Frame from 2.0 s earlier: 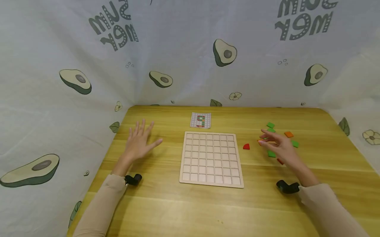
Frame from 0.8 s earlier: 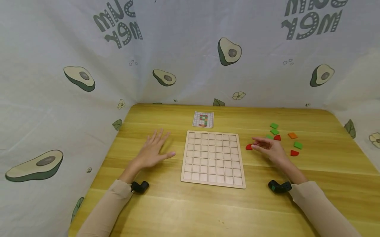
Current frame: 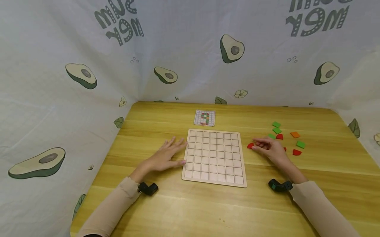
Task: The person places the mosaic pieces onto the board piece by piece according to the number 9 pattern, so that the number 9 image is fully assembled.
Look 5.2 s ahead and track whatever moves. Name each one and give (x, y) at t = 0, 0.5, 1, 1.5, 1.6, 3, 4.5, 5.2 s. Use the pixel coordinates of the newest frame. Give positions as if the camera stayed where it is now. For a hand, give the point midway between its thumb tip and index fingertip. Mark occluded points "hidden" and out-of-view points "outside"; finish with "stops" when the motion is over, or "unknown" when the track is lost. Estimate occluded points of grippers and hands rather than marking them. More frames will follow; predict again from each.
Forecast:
red quarter-circle mosaic piece: (251, 146) (250, 146) (250, 145) (251, 144) (251, 141) (217, 130) (208, 135) (206, 138)
right hand: (261, 144) (260, 145) (259, 146) (261, 144) (261, 142) (226, 131) (217, 135) (214, 138)

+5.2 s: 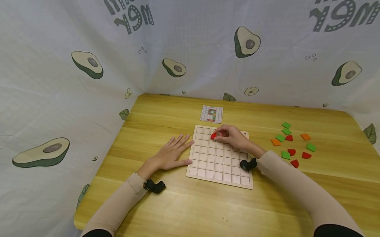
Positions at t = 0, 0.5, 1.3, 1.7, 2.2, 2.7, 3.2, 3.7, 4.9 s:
right hand: (222, 136) (222, 138) (222, 139) (222, 139) (222, 138) (222, 139) (222, 138) (226, 129) (281, 130)

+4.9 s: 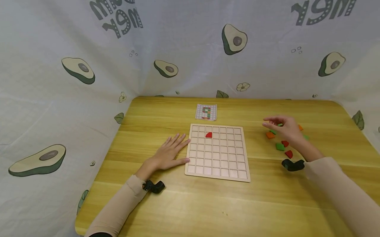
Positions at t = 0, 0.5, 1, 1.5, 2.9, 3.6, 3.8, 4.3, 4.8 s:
green square mosaic piece: (280, 147) (280, 147) (280, 147) (280, 147) (280, 147) (279, 145) (281, 142) (277, 133) (259, 126)
right hand: (273, 123) (287, 135) (292, 142) (292, 146) (290, 149) (290, 147) (291, 145) (288, 136) (269, 129)

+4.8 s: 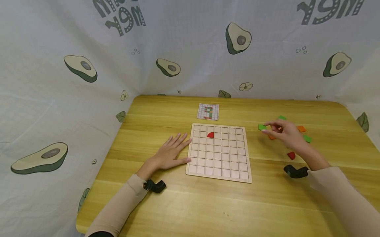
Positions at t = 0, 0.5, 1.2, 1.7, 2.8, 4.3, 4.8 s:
green square mosaic piece: (262, 127) (244, 123) (225, 125) (220, 130) (218, 135) stops
right hand: (272, 130) (253, 125) (234, 127) (229, 132) (226, 136) (225, 136) (231, 129)

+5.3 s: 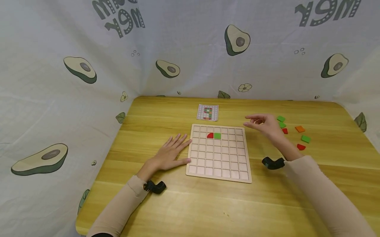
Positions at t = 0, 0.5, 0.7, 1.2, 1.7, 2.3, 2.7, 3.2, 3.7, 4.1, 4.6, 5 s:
right hand: (252, 121) (278, 128) (288, 134) (298, 143) (300, 153) (300, 156) (301, 156) (299, 156) (299, 157) (299, 157) (298, 156) (299, 152)

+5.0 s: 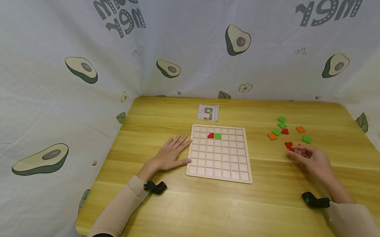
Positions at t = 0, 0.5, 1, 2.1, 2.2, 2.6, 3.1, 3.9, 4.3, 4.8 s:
red quarter-circle mosaic piece: (292, 150) (284, 139) (268, 131) (231, 129) (230, 130) (227, 133) (225, 135) stops
right hand: (300, 152) (291, 141) (276, 134) (238, 131) (236, 131) (234, 135) stops

